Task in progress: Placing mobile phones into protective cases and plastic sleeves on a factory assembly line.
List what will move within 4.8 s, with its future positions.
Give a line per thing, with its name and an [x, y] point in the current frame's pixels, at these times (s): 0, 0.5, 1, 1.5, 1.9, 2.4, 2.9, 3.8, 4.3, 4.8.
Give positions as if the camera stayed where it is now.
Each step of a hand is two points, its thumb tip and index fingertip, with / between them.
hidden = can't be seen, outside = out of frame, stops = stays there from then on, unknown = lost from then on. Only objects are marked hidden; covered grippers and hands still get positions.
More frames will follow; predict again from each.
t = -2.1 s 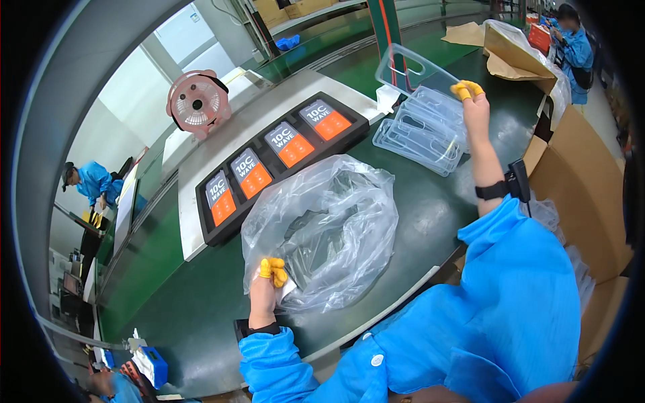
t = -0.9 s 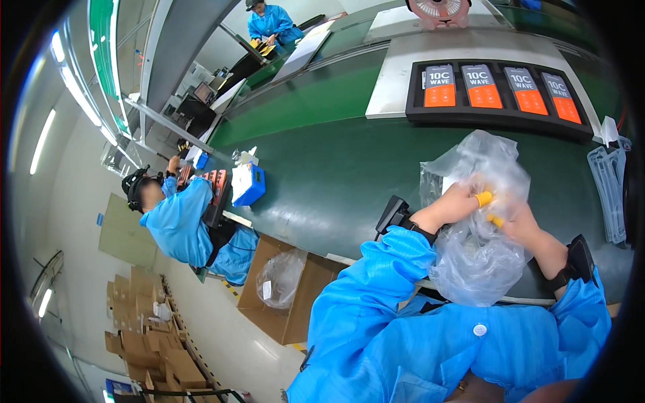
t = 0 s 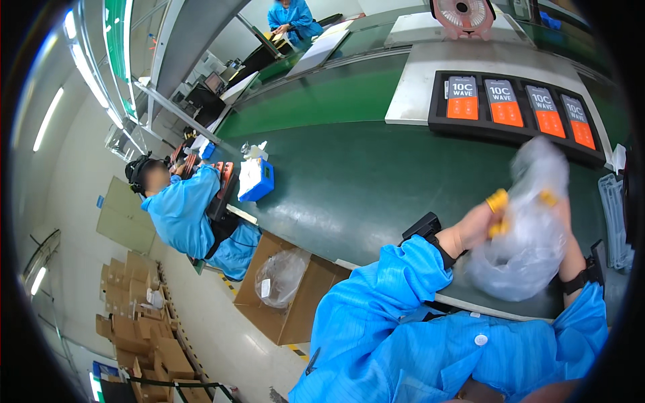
clear plastic bag: [524, 224] [510, 198] [517, 271] [379, 221] [308, 245] [279, 274] stops
left hand: [499, 194]/[515, 210] [503, 202]/[511, 185] [519, 274]/[524, 228] [375, 220]/[357, 201] [310, 249]/[293, 247] [286, 271]/[263, 285] [260, 302]/[272, 305] [424, 165]/[463, 176] [461, 145]/[504, 149] [472, 153]/[519, 158]
right hand: [539, 216]/[539, 193] [504, 226]/[505, 200] [501, 284]/[493, 249] [517, 208]/[521, 191] [509, 231]/[509, 217] [498, 226]/[496, 215] [498, 227]/[497, 216] [496, 214]/[496, 184] [509, 180]/[503, 174] [508, 185]/[505, 179]

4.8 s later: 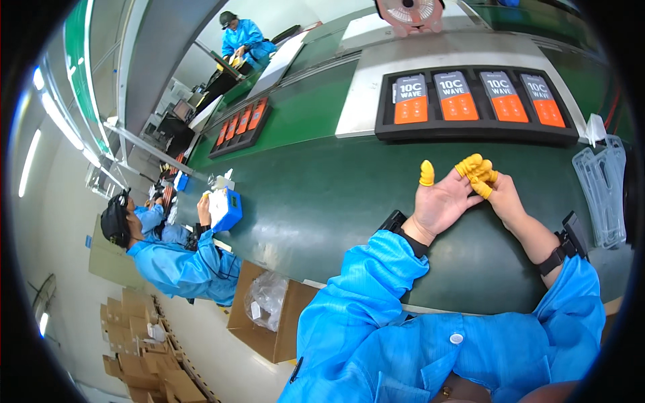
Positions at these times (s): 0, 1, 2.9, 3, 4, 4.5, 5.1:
black foam tray: [241, 128] [241, 128] [241, 128] [241, 128] [275, 122] [286, 131] [319, 225]
orange smartphone: [258, 113] [258, 113] [258, 113] [258, 113] [297, 104] [314, 116] [360, 219]
orange smartphone: [245, 119] [245, 119] [245, 119] [245, 119] [277, 109] [291, 116] [334, 196]
orange smartphone: [233, 127] [233, 127] [233, 127] [233, 127] [261, 115] [275, 118] [302, 183]
orange smartphone: [223, 134] [223, 134] [223, 134] [223, 134] [247, 122] [263, 119] [277, 173]
left hand: [423, 160]/[479, 156] [354, 158]/[332, 157] [315, 144]/[311, 145] [314, 142]/[310, 143] [300, 130]/[290, 128] [301, 165]/[294, 164] [359, 290]/[346, 284]
right hand: [473, 183]/[470, 177] [475, 190]/[478, 174] [486, 191]/[489, 188] [486, 192]/[490, 188] [484, 199]/[489, 200] [471, 189]/[481, 192] [450, 189]/[454, 186]

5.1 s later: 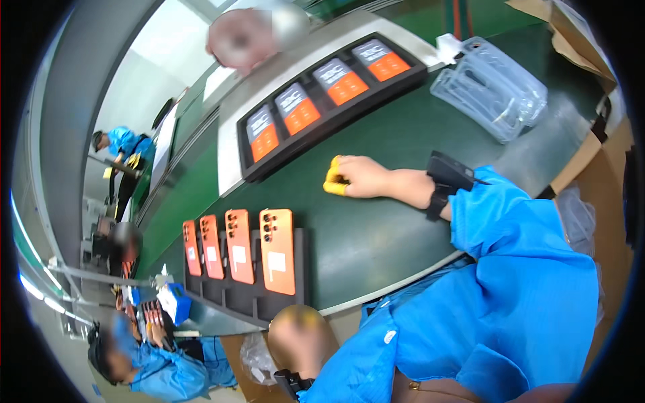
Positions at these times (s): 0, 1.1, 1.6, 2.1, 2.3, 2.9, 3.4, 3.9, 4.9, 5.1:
black foam tray: [247, 274] [271, 258] stops
orange smartphone: [277, 252] [301, 210] [350, 196] [426, 213] [415, 200] [393, 199] [384, 188] [375, 208] [313, 241] [310, 235]
orange smartphone: [239, 246] [259, 229] stops
orange smartphone: [212, 247] [228, 250] stops
orange smartphone: [192, 248] [206, 266] stops
clear phone case: hidden [415, 205] [427, 203] [417, 201] [412, 203] [391, 200] [385, 186] [376, 207] [313, 241] [310, 235]
left hand: [309, 310]/[295, 310] [302, 233]/[286, 232] [331, 221]/[331, 204] [383, 243]/[369, 194] [393, 243]/[364, 193] [379, 230]/[363, 220] [373, 248]/[361, 212] [377, 232]/[358, 209] [302, 264]/[295, 270] [334, 271]/[313, 267]
right hand: [333, 187]/[337, 182] [431, 224]/[424, 215] [367, 181]/[356, 174] [435, 229]/[422, 209] [427, 230]/[404, 169] [395, 233]/[387, 161] [396, 204]/[396, 185] [389, 217]/[387, 197] [396, 176]/[386, 176] [420, 135]/[422, 117]

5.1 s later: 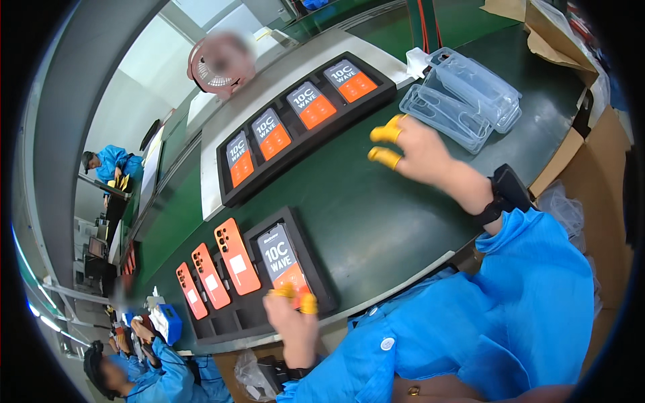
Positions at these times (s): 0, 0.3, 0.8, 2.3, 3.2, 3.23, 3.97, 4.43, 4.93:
orange smartphone: [237, 256] [237, 256] [237, 249] [391, 231] [381, 211] [375, 213] [344, 230] [345, 221] [242, 273]
clear phone case: [445, 118] [440, 110] [372, 132] [380, 219] [380, 215] [374, 216] [342, 232] [343, 222] [241, 273]
left hand: [308, 291]/[289, 287] [330, 279]/[316, 279] [242, 267]/[231, 269] [385, 258]/[341, 214] [370, 253]/[337, 215] [366, 254]/[332, 217] [332, 261]/[319, 250] [362, 263]/[351, 250] [252, 298]/[251, 284]
right hand: [381, 155]/[382, 136] [430, 120]/[433, 105] [410, 153]/[394, 152] [413, 215]/[407, 207] [404, 236]/[364, 185] [401, 237]/[361, 186] [356, 236]/[342, 207] [349, 230]/[341, 215] [344, 225]/[341, 231]

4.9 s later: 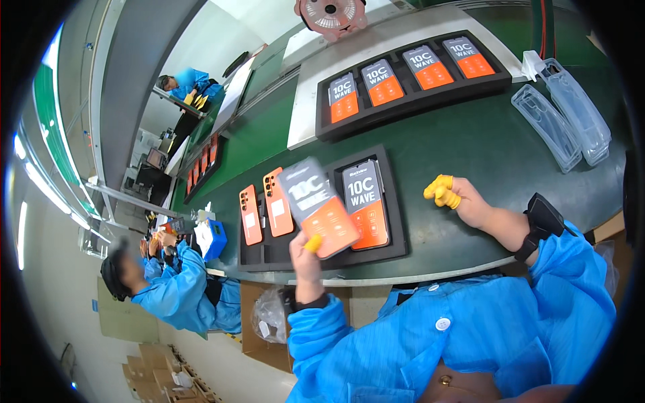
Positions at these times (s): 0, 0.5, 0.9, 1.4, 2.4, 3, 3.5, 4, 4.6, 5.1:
orange smartphone: [277, 203] [280, 199] [274, 203] [273, 202] [457, 210] [443, 185] [438, 188] [419, 177] [420, 178] [417, 185]
clear phone case: [546, 127] [546, 127] [544, 118] [452, 195] [454, 194] [444, 185] [439, 187] [421, 178] [421, 178] [418, 185]
left hand: [317, 237]/[320, 224] [281, 225]/[275, 217] [265, 221]/[269, 224] [259, 214]/[261, 209] [411, 216]/[416, 170] [437, 251]/[397, 172] [434, 215]/[419, 204] [435, 223]/[420, 190] [443, 226]/[442, 216] [445, 229]/[448, 225]
right hand: [437, 192]/[429, 197] [456, 167]/[456, 154] [540, 132]/[542, 122] [462, 223]/[461, 209] [475, 220]/[469, 203] [450, 213]/[453, 149] [453, 206]/[458, 142] [437, 200]/[441, 166] [437, 197]/[446, 168] [447, 194]/[454, 149]

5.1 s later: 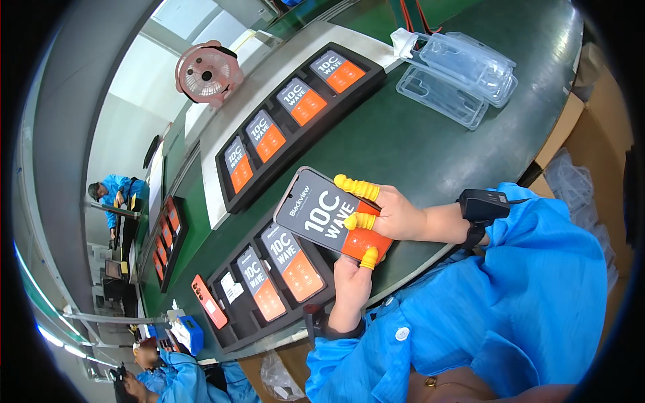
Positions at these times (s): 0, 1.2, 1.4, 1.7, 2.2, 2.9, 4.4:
orange smartphone: [333, 217] [234, 303] stops
orange smartphone: [210, 301] [209, 295] [211, 299] [210, 292] [205, 303] [369, 216] [341, 192]
clear phone case: [333, 217] [234, 303] stops
clear phone case: [441, 97] [375, 108] [355, 192] [385, 217] [395, 217] [394, 226] [341, 192]
left hand: [371, 249]/[374, 243] [226, 314]/[220, 312] [212, 312]/[207, 315] [215, 302]/[211, 317] [196, 312]/[198, 308] [373, 266]/[345, 218] [357, 257]/[344, 226]
right hand: [350, 222]/[338, 177] [402, 105]/[391, 90] [382, 168]/[369, 163] [376, 199]/[366, 197] [383, 204]/[368, 197] [391, 217]/[381, 204] [361, 213]/[353, 183]

